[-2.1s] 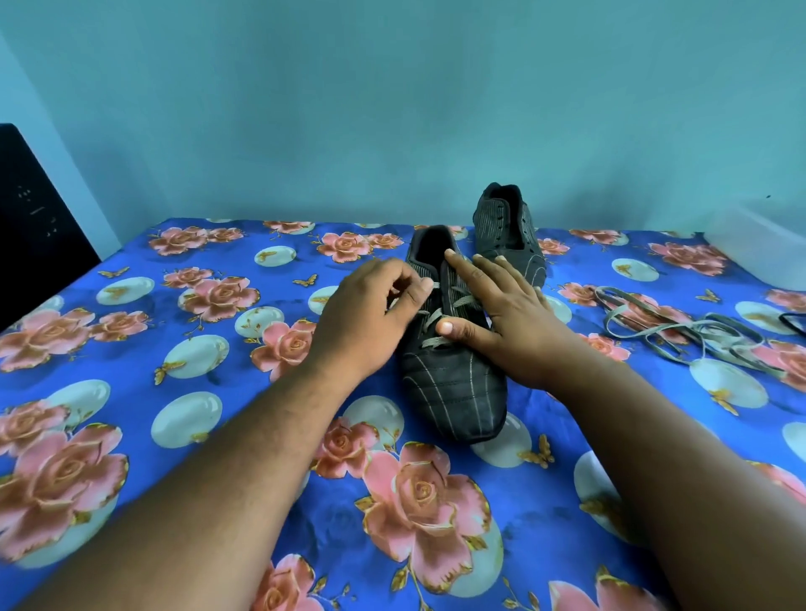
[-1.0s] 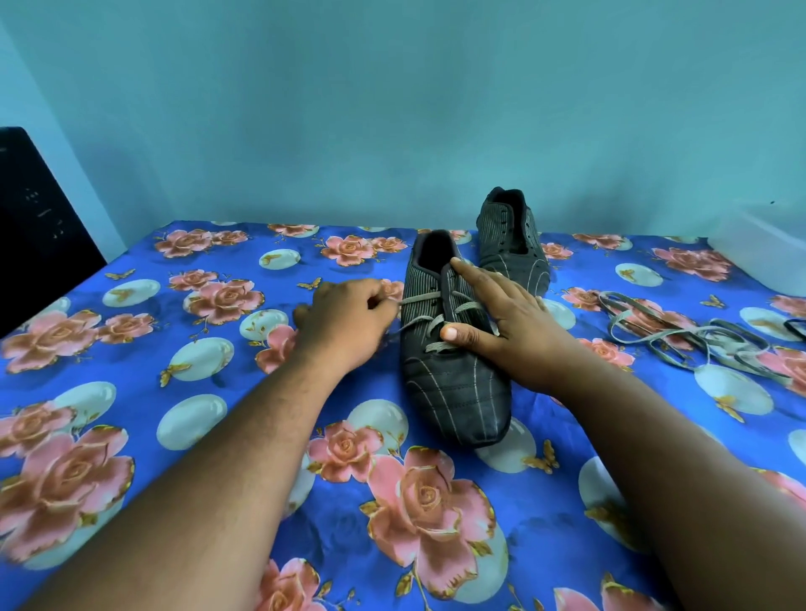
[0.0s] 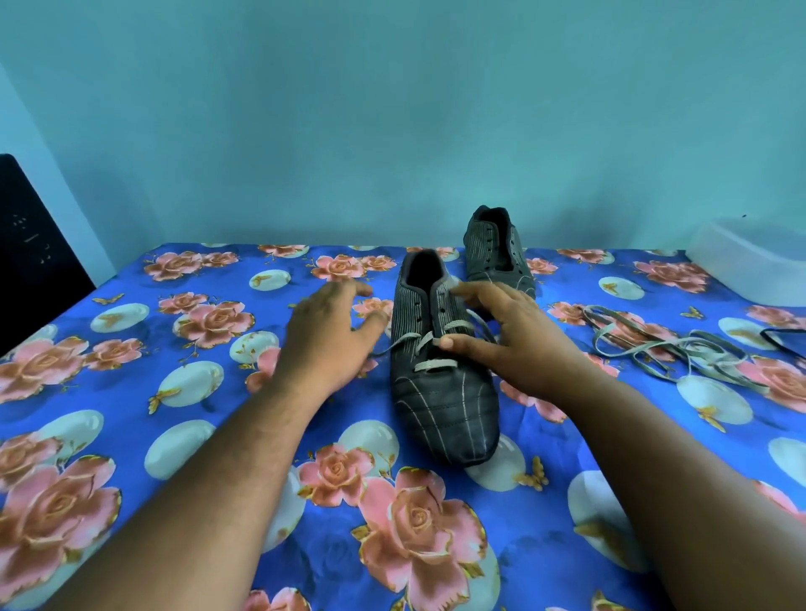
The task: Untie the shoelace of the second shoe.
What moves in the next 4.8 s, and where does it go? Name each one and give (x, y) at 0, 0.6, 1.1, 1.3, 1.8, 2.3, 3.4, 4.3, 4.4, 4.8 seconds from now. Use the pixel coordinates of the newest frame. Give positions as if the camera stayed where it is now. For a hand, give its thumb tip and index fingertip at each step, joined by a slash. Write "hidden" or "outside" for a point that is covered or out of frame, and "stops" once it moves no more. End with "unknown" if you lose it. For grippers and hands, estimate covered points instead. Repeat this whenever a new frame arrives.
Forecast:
grey flat shoelace: (424, 344) (424, 344) (420, 337) (436, 337) (445, 336) (455, 316) (426, 331) (426, 331) (429, 329) (451, 313)
left hand: (392, 312)/(373, 301) (429, 321)/(400, 294) (442, 368)/(406, 284) stops
right hand: (440, 338)/(450, 299) (432, 330)/(447, 302) (432, 340)/(439, 351) (441, 318)/(450, 346) (461, 303)/(465, 337) (487, 280)/(488, 298) (435, 325)/(440, 310) (439, 320)/(445, 315) (443, 316)/(447, 317) (506, 273)/(509, 278)

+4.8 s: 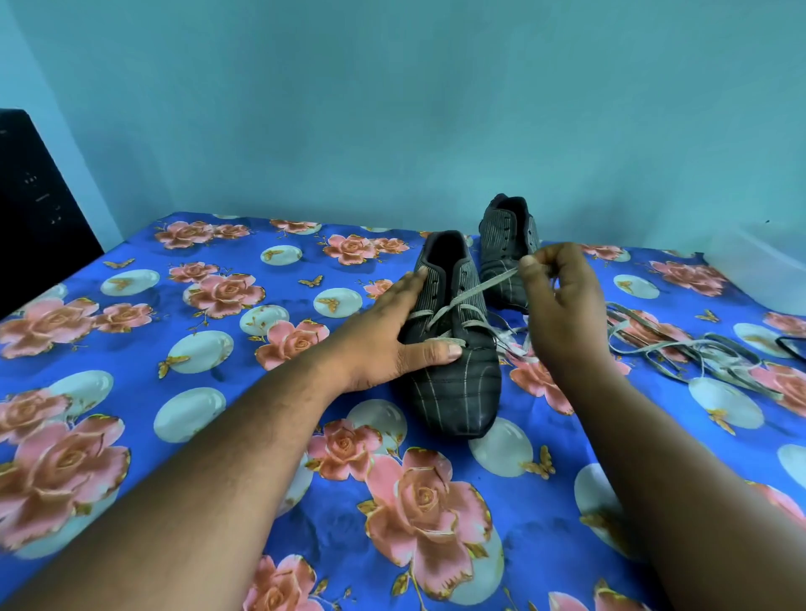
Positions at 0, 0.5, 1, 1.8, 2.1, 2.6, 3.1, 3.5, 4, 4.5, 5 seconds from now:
grey flat shoelace: (469, 299) (454, 307) (497, 326) (437, 320) (429, 317) (425, 318) (439, 325) (416, 318) (430, 319) (430, 317) (414, 319)
left hand: (457, 352)/(424, 271) (458, 351)/(425, 270) (456, 349)/(424, 273) (423, 303)/(415, 320) (413, 283)/(401, 311) (390, 306)/(379, 321) (438, 297)/(419, 311) (363, 308)/(351, 323) (416, 301)/(403, 309) (422, 287)/(419, 298) (369, 308)/(359, 319)
right hand: (527, 261)/(529, 267) (472, 288)/(475, 290) (593, 256)/(583, 260) (460, 319)/(449, 262) (461, 320)/(454, 262) (456, 320)/(453, 263) (460, 321)/(457, 266) (456, 325)/(459, 267) stops

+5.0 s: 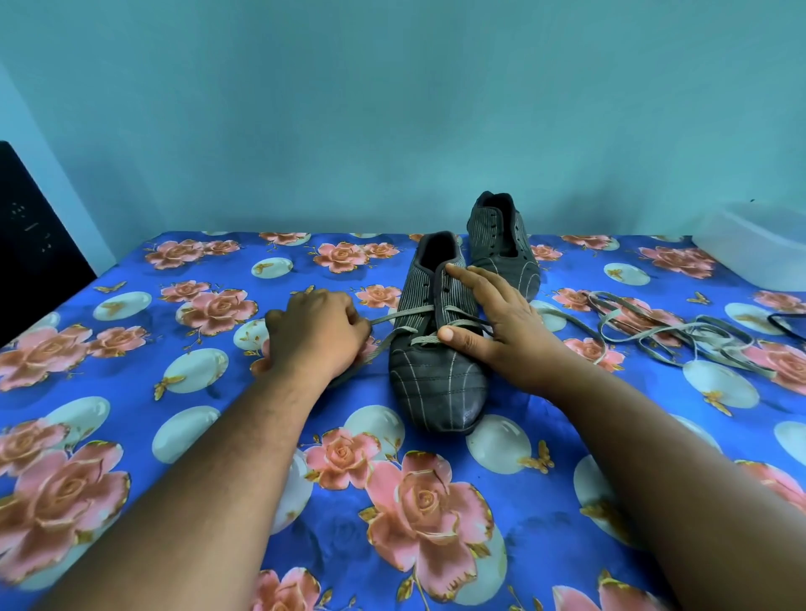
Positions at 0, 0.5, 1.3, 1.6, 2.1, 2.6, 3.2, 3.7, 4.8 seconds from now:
grey flat shoelace: (407, 322) (425, 325) (418, 323) (427, 327) (432, 338) (434, 330) (432, 333) (437, 323) (438, 330)
left hand: (361, 315)/(352, 326) (423, 305)/(409, 314) (401, 305)/(388, 315) (421, 314)/(410, 320) (413, 301)/(396, 314) (427, 302)/(393, 280) (429, 300)/(407, 285) (423, 296)/(406, 286) (452, 368)/(402, 274)
right hand: (443, 328)/(448, 265) (443, 330)/(449, 265) (444, 329)/(449, 264) (439, 328)/(450, 265) (458, 333)/(467, 283) (439, 312)/(443, 302) (438, 326)/(423, 327) (446, 306)/(445, 326) (429, 302)/(445, 334)

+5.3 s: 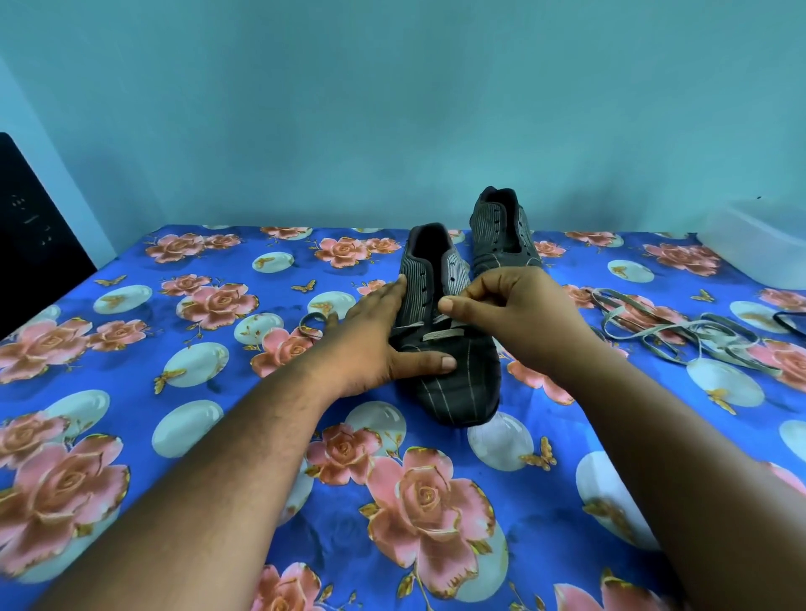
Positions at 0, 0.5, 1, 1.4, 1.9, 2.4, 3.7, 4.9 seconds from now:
grey flat shoelace: (442, 325) (462, 307) (438, 337) (454, 319) (443, 318) (464, 306) (455, 306) (462, 296)
left hand: (453, 362)/(406, 274) (454, 364)/(410, 274) (451, 362)/(411, 276) (451, 363)/(409, 273) (449, 360)/(413, 274) (449, 360)/(419, 274) (450, 360)/(418, 274) (456, 359)/(425, 276)
right hand: (446, 298)/(468, 320) (500, 262)/(504, 279) (439, 318)/(451, 317) (478, 285)/(487, 288) (447, 310)/(449, 296) (517, 277)/(516, 269) (485, 285)/(485, 281) (505, 264)/(511, 269)

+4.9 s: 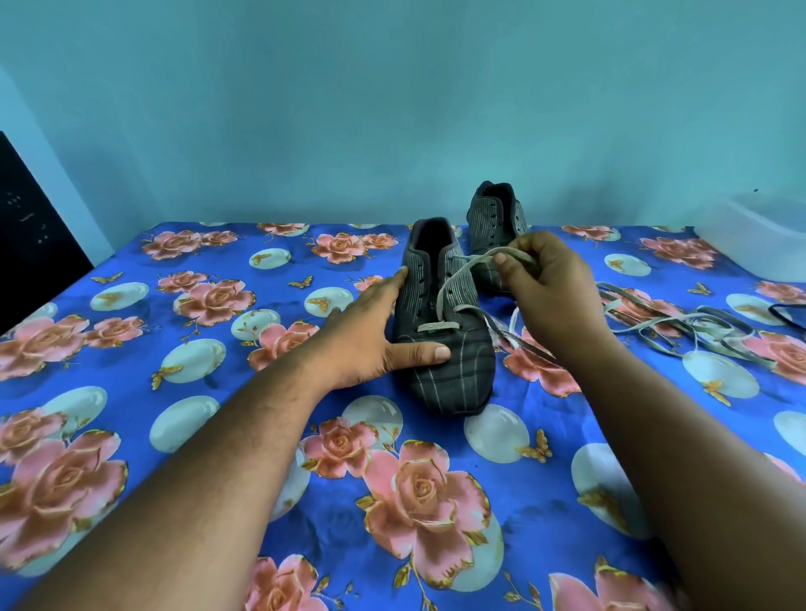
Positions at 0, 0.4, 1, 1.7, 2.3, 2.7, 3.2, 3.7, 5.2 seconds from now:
grey flat shoelace: (458, 290) (442, 322) (443, 313) (434, 312) (431, 310) (424, 305) (422, 309) (444, 316) (429, 311)
left hand: (452, 352)/(422, 270) (435, 317)/(434, 309) (442, 311)/(433, 324) (424, 286)/(420, 313) (415, 262)/(416, 305) (404, 264)/(403, 292) (397, 279)/(396, 296) (445, 291)/(420, 302) (405, 270)/(400, 269)
right hand: (501, 258)/(507, 262) (449, 300)/(444, 284) (449, 310)/(451, 296) (449, 328)/(448, 286) (447, 330)/(447, 289) stops

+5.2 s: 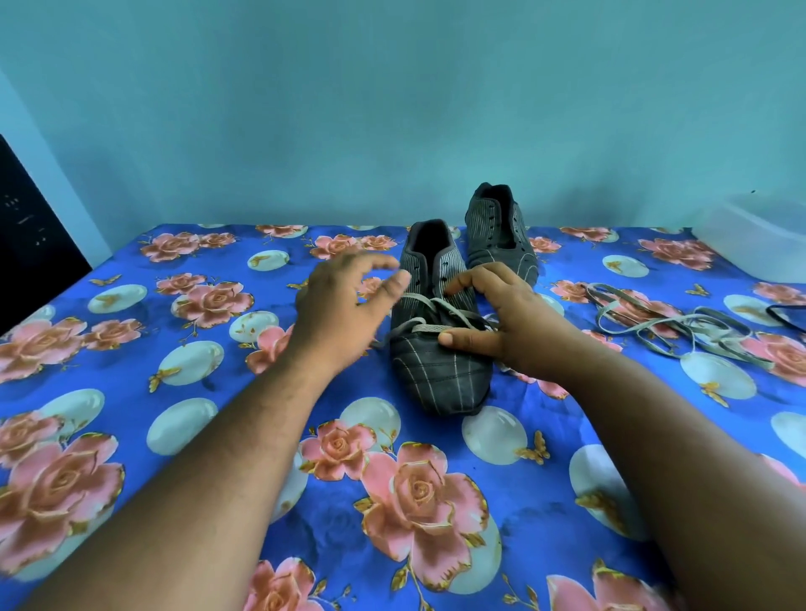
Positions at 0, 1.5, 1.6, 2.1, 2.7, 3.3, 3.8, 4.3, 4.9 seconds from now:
grey flat shoelace: (427, 312) (421, 308) (409, 301) (439, 314) (419, 306) (417, 321) (420, 325) (419, 325) (444, 290)
left hand: (403, 272)/(398, 271) (396, 277)/(382, 296) (363, 266)/(353, 285) (428, 300)/(413, 304) (388, 277)/(391, 292) (403, 297)/(395, 308) (396, 281)/(392, 260) (416, 297)/(415, 275) (448, 358)/(419, 261)
right hand: (441, 336)/(446, 293) (441, 333)/(446, 292) (441, 334)/(446, 291) (443, 335)/(446, 294) (442, 333)/(444, 290) (444, 338)/(446, 293) (434, 333)/(438, 298) (425, 326)/(425, 316) (472, 251)/(471, 258)

